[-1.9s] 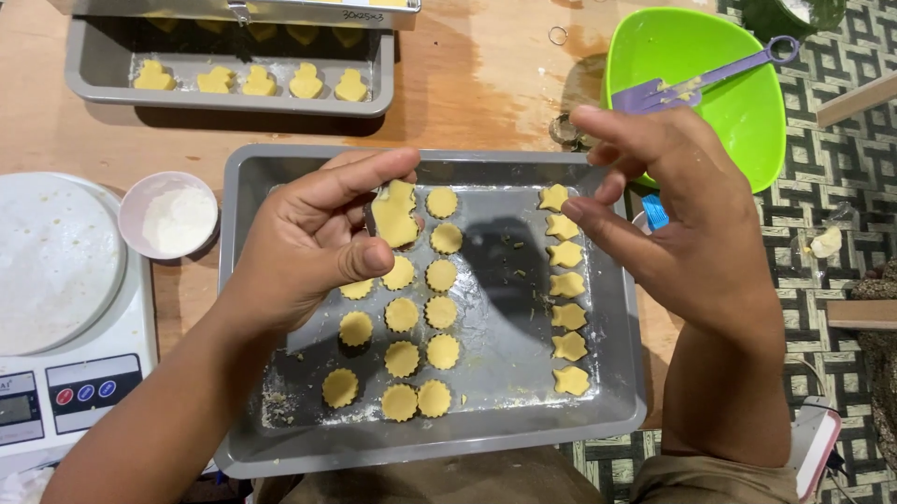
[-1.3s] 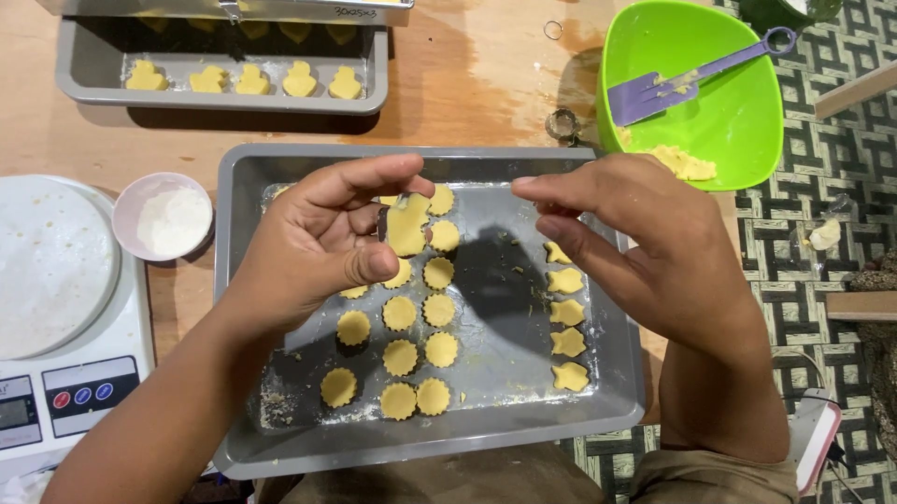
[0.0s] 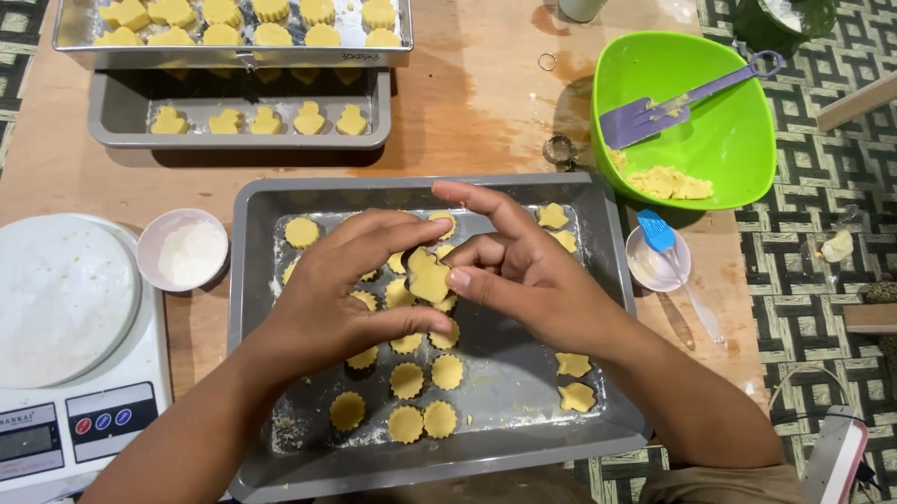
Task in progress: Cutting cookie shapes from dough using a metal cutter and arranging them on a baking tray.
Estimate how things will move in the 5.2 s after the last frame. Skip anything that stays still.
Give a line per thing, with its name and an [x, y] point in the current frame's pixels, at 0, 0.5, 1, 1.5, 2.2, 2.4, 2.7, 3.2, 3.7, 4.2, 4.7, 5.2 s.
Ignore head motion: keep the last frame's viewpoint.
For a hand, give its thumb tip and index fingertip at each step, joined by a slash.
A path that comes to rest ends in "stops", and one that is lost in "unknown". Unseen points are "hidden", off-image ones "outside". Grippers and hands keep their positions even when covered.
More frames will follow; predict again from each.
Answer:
metal cookie cutter: [425, 274] [434, 285] [439, 299] [432, 287] [437, 282] [440, 285] [434, 286] [433, 286] [434, 278] [436, 282] [439, 285] [436, 277]
duck-shaped dough cookie: [429, 277] [440, 289] [448, 306] [438, 288] [441, 280] [442, 284] [437, 286] [435, 286] [438, 280] [441, 286] [443, 289] [440, 280]
left hand: [446, 328]/[447, 226] [449, 327]/[454, 257] [455, 336]/[455, 280] [447, 319]/[453, 261] [439, 308]/[454, 265] [450, 325]/[457, 270] [450, 327]/[462, 268] [447, 321]/[456, 265] [450, 314]/[453, 257] [449, 321]/[454, 263] [450, 323]/[451, 267] [448, 312]/[448, 258]
right hand: [453, 277]/[435, 190] [446, 276]/[428, 198] [437, 281]/[419, 203] [437, 281]/[422, 200] [433, 304]/[414, 207] [433, 297]/[417, 203] [434, 297]/[416, 203] [435, 294]/[421, 200] [445, 269]/[429, 194] [442, 268]/[426, 195] [443, 265]/[425, 194] [445, 256]/[429, 190]

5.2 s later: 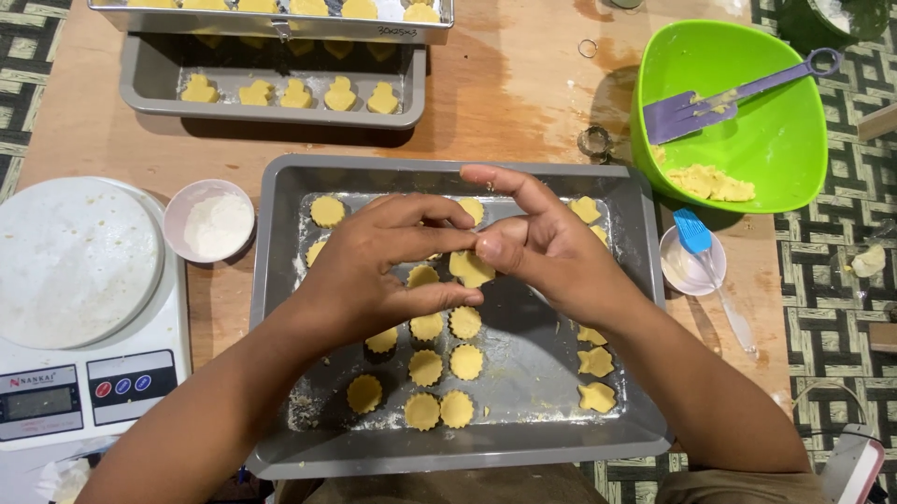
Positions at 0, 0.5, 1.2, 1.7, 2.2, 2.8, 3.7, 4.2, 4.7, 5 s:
left hand: [478, 301]/[481, 246] [476, 295]/[482, 235] [475, 289]/[478, 228] [474, 295]/[479, 234] [477, 309]/[487, 253] [477, 320]/[498, 265] [471, 304]/[496, 261] [475, 308]/[498, 258] [469, 305]/[497, 254] [473, 304]/[495, 251]
right hand: [481, 244]/[465, 174] [475, 255]/[460, 177] [491, 232]/[463, 174] [478, 243]/[458, 181] [471, 263]/[453, 186] [469, 286]/[444, 191] [462, 305]/[437, 200] [463, 300]/[441, 193] [463, 295]/[446, 191] [463, 291]/[445, 190]

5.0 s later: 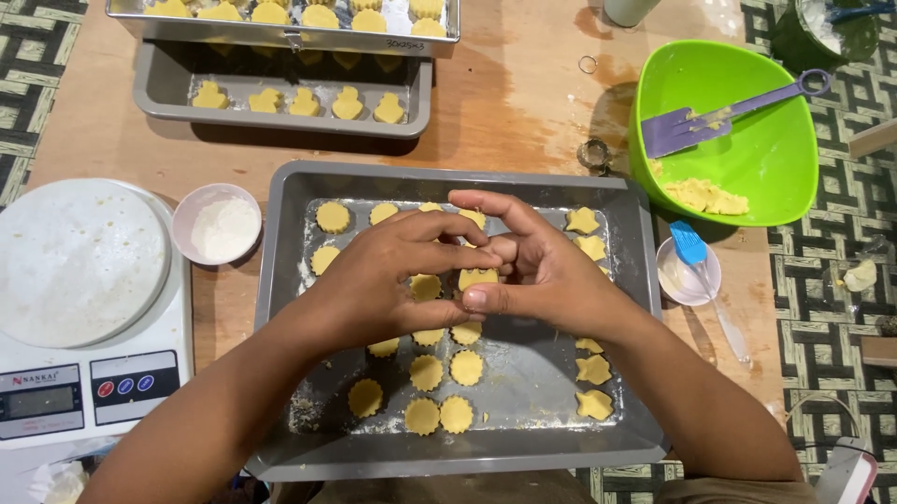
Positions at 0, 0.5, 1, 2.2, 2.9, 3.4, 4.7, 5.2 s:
metal cookie cutter: [475, 277] [475, 277] [474, 277] [474, 276] [456, 247] [461, 248] [473, 242] [470, 261]
duck-shaped dough cookie: [478, 279] [478, 278] [477, 278] [477, 277] [460, 247] [464, 249] [474, 246] [473, 263]
left hand: [476, 310]/[499, 259] [476, 314]/[498, 259] [478, 316]/[498, 260] [480, 318]/[496, 260] [467, 273]/[479, 220] [471, 276]/[484, 223] [466, 273]/[463, 229] [476, 294]/[475, 229]
right hand: [468, 297]/[451, 199] [467, 297]/[451, 199] [468, 295]/[451, 199] [471, 288]/[451, 200] [483, 249]/[484, 174] [493, 229]/[478, 179] [499, 228]/[469, 206] [485, 258]/[468, 191]

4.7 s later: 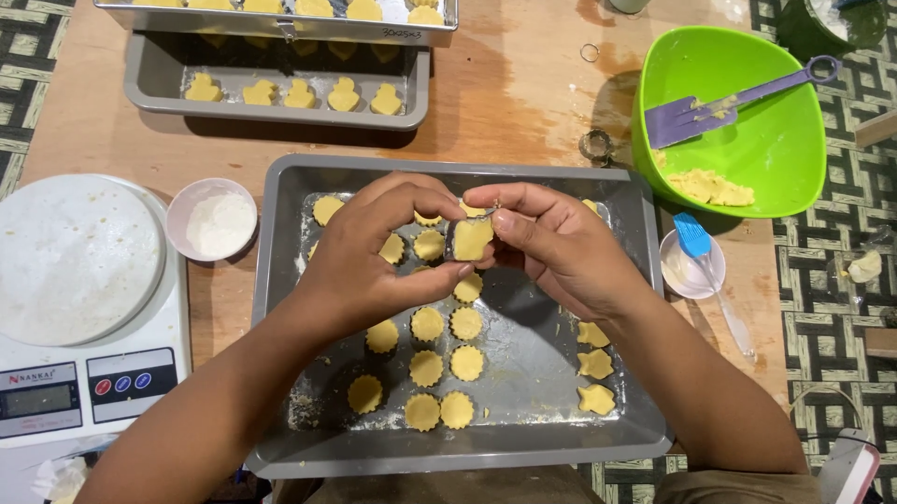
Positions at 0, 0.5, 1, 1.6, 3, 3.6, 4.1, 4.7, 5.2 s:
metal cookie cutter: [471, 235] [469, 255] [463, 265] [463, 259] [464, 261] [463, 258] [469, 261] [471, 275] [467, 266]
duck-shaped dough cookie: [472, 239] [471, 257] [469, 272] [465, 260] [467, 263] [468, 260] [473, 266] [478, 279] [472, 269]
left hand: [464, 267]/[461, 222] [474, 288]/[473, 222] [478, 310]/[486, 242] [475, 297]/[478, 229] [475, 289]/[490, 227] [466, 284]/[488, 223] [468, 286]/[494, 231] [470, 301]/[497, 244] [467, 292]/[492, 237]
right hand: [498, 221]/[468, 198] [483, 252]/[466, 183] [478, 259]/[460, 176] [475, 271]/[460, 178] [490, 262]/[467, 169] [502, 240]/[477, 162] [504, 238]/[470, 171] [509, 237]/[470, 184] [508, 233]/[469, 179]

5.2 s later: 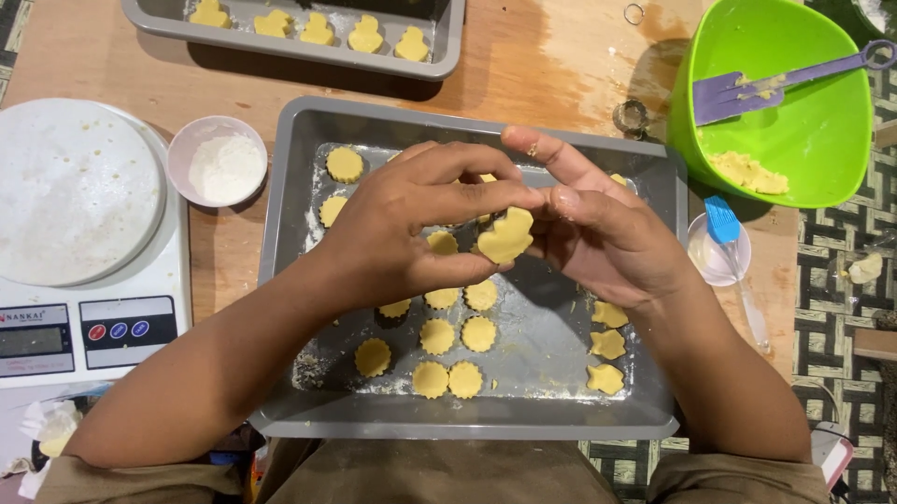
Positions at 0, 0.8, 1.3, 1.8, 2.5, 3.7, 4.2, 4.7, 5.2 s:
metal cookie cutter: [500, 232] [498, 228] [499, 234] [498, 230] [486, 199] [468, 206] [221, 310] [206, 319] [207, 319]
duck-shaped dough cookie: [506, 237] [504, 232] [504, 239] [502, 234] [499, 216] [619, 188] [633, 202] [535, 194] [537, 188]
left hand: [496, 260]/[536, 202] [498, 260]/[529, 196] [493, 266]/[533, 205] [490, 251]/[534, 199] [486, 207]/[524, 173] [476, 221]/[479, 155] [280, 320]/[210, 264] [259, 320]/[204, 283] [257, 318]/[203, 283]
right hand: [555, 199]/[508, 137] [549, 199]/[509, 139] [549, 211]/[507, 140] [552, 203]/[514, 132] [531, 251]/[581, 153] [595, 214]/[613, 181] [632, 215]/[623, 190] [530, 198]/[535, 190] [531, 216]/[546, 155]

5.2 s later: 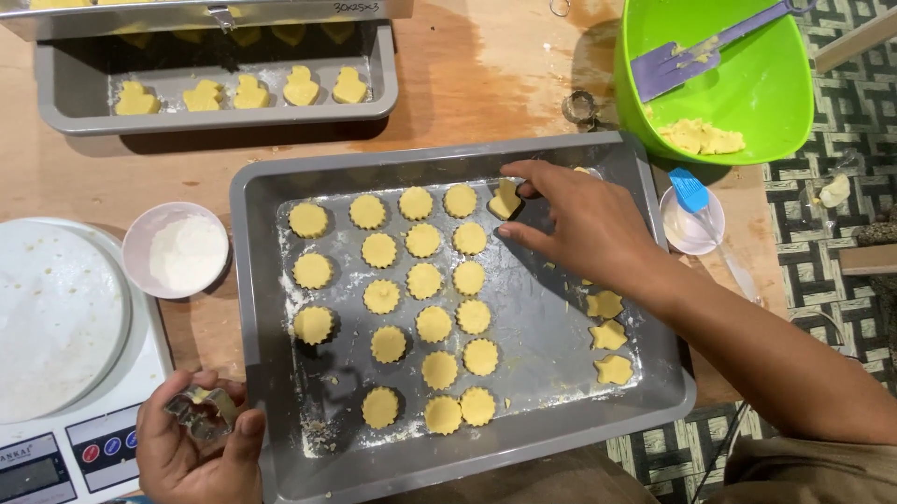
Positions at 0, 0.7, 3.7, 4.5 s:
metal cookie cutter: [202, 414] [198, 414] [181, 403] [209, 394]
left hand: [254, 400]/[190, 378] [252, 400]/[186, 375] [232, 392]/[167, 366] [253, 388]/[194, 358]
right hand: [504, 232]/[506, 169] [575, 241]/[533, 212] [725, 101]/[713, 89] [688, 123]/[670, 118]

